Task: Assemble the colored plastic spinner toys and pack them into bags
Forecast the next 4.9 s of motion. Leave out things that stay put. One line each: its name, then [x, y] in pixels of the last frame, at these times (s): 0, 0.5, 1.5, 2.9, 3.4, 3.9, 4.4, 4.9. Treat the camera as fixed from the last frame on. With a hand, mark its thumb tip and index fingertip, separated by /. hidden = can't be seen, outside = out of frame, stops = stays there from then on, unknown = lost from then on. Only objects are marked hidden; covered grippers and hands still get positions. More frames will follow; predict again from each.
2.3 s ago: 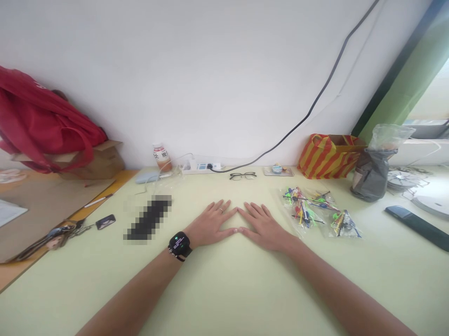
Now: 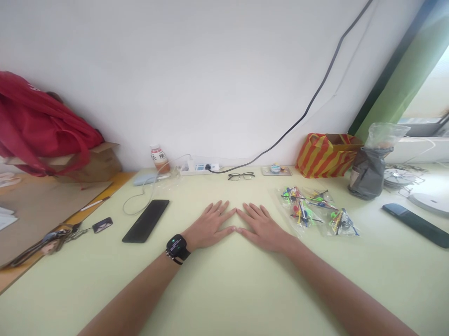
clear plastic bag: [289, 196] [289, 196] [230, 216] [286, 186] [281, 189] [279, 187] [277, 184] [277, 184]
blue spinner disc: hidden hidden hidden [230, 224] [219, 207] [224, 220] [212, 205] [216, 203]
blue spinner stick: hidden hidden hidden [231, 228] [220, 210] [223, 220] [211, 205] [216, 197]

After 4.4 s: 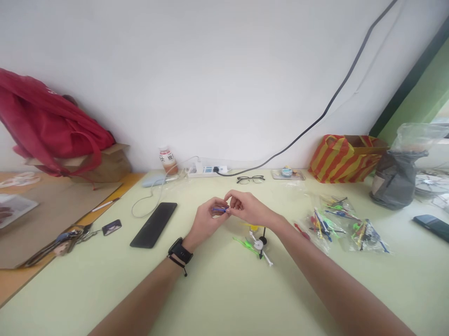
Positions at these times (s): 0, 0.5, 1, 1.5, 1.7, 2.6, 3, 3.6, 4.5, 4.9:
yellow spinner disc: [254, 228] [254, 228] [253, 226] [234, 208] [230, 214] [227, 212] stops
white spinner disc: [258, 245] [258, 245] [258, 245] [258, 245] [258, 245] [258, 245] [259, 244] [230, 206] [220, 221] [219, 219]
blue spinner stick: [222, 211] [227, 203] [245, 208] hidden hidden [246, 215] stops
yellow spinner stick: [253, 227] [250, 226] [248, 225] [234, 201] [234, 200] [243, 209] [243, 212] stops
white spinner stick: [261, 249] [261, 249] [261, 249] [261, 249] [261, 249] [261, 249] [264, 254] [233, 204] [242, 213] [240, 214]
green spinner stick: [247, 245] [247, 245] [247, 245] [247, 245] [247, 245] [247, 245] [247, 245] [247, 245] [247, 245] [252, 253]
left hand: [233, 213]/[229, 208] [228, 213]/[230, 208] [221, 213]/[224, 209] [232, 214]/[234, 205] [231, 216]/[230, 216] [225, 216]/[232, 209] [220, 214]/[229, 204] [235, 216]/[234, 206] [223, 225]/[224, 223] [223, 220]/[230, 213]
right hand: [230, 211]/[225, 206] [232, 209]/[230, 208] [254, 227]/[253, 221] [237, 209]/[237, 207] [237, 206]/[234, 207] [244, 212]/[243, 211] [260, 247]/[263, 241] [228, 210]/[233, 203] [239, 213]/[240, 210] [249, 251]/[247, 243]

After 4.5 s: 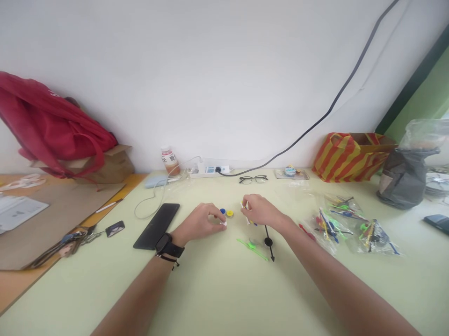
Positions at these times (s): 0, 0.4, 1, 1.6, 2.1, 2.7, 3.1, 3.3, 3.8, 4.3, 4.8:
green spinner disc: [252, 246] [251, 247] [238, 206] [231, 209] [221, 220] [219, 218] [218, 216] [217, 216] [214, 216] hidden hidden
black spinner disc: [268, 242] [268, 242] [268, 242] [268, 242] [268, 242] [269, 242] [268, 242] [269, 242] [267, 241] [269, 239] [261, 233]
green spinner stick: [253, 247] [257, 255] [239, 204] [234, 205] [237, 213] [236, 218] stops
black spinner stick: [269, 243] [269, 243] [269, 243] [269, 243] [269, 243] [269, 249] [266, 246] [266, 246] [265, 247] [270, 240] [260, 233]
left hand: [226, 225]/[227, 224] [226, 221]/[233, 214] [233, 213]/[237, 200] [234, 216]/[234, 213] [234, 220]/[236, 219] [217, 209]/[211, 214] [224, 210]/[224, 210] [221, 212]/[219, 213] [210, 214]/[216, 214] [229, 220]/[231, 206] [234, 214]/[234, 206]
right hand: [242, 214]/[244, 210] [253, 253]/[251, 244] [235, 209]/[230, 192] [235, 212]/[234, 210] [242, 209]/[244, 207] [271, 245]/[264, 241] [270, 240]/[263, 240] [269, 241]/[263, 239] [272, 252]/[267, 243] [273, 245]/[270, 240] [265, 235]/[261, 232]

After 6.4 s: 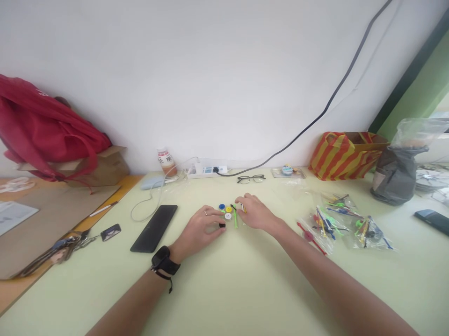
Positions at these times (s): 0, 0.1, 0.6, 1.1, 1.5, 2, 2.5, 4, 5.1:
red spinner disc: [309, 236] [309, 236] [309, 236] [309, 236] [310, 236] [249, 216] [227, 217] [228, 227] [228, 227]
red spinner stick: [311, 238] [311, 238] [311, 238] [311, 238] [312, 238] [250, 218] [228, 218] [239, 217] [239, 222]
left hand: [224, 228]/[227, 226] [224, 227]/[227, 224] [224, 225]/[231, 211] [221, 224]/[228, 208] [222, 223]/[227, 209] [226, 225]/[228, 214] [225, 222]/[227, 217] [226, 226]/[225, 221] [220, 228]/[228, 218]
right hand: [239, 211]/[235, 205] [238, 212]/[235, 206] [238, 215]/[235, 213] [307, 237]/[301, 227] [310, 239]/[304, 228] [248, 221]/[245, 214] [226, 214]/[224, 214] [243, 219]/[238, 216] [240, 218]/[235, 217]

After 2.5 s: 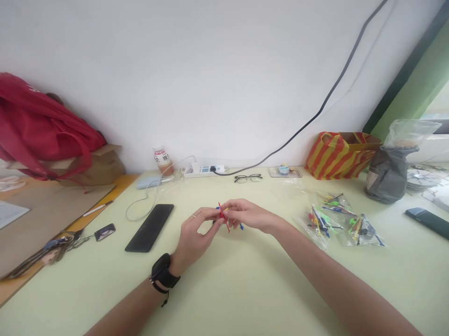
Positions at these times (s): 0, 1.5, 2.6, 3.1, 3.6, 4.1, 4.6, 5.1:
red spinner disc: [223, 216] [224, 226] stops
black spinner stick: [232, 211] [232, 211] [233, 215] [233, 216] [232, 215] [231, 212] [242, 207] [236, 216]
red spinner stick: [224, 217] [235, 215] [236, 221] stops
left hand: [221, 221]/[223, 216] [223, 225]/[222, 220] [217, 227]/[225, 217] [221, 231]/[220, 234] [222, 229]/[224, 229] [224, 229]/[228, 229] stops
right hand: [222, 213]/[220, 213] [240, 217]/[234, 215] [237, 217]/[232, 216] [239, 217]/[233, 217] [236, 215]/[230, 214] [235, 221]/[234, 218] [247, 213]/[244, 211] [235, 217]/[230, 217]

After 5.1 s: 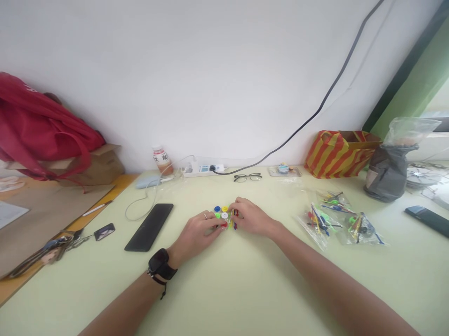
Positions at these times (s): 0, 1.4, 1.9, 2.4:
black spinner stick: [236, 215] [229, 224] stops
left hand: [223, 227]/[229, 224] [221, 227]/[225, 207] [219, 226]/[222, 205] [222, 220]/[226, 201]
right hand: [235, 217]/[230, 216] [232, 218]/[229, 221] [231, 214]/[229, 215] [307, 203]/[310, 202]

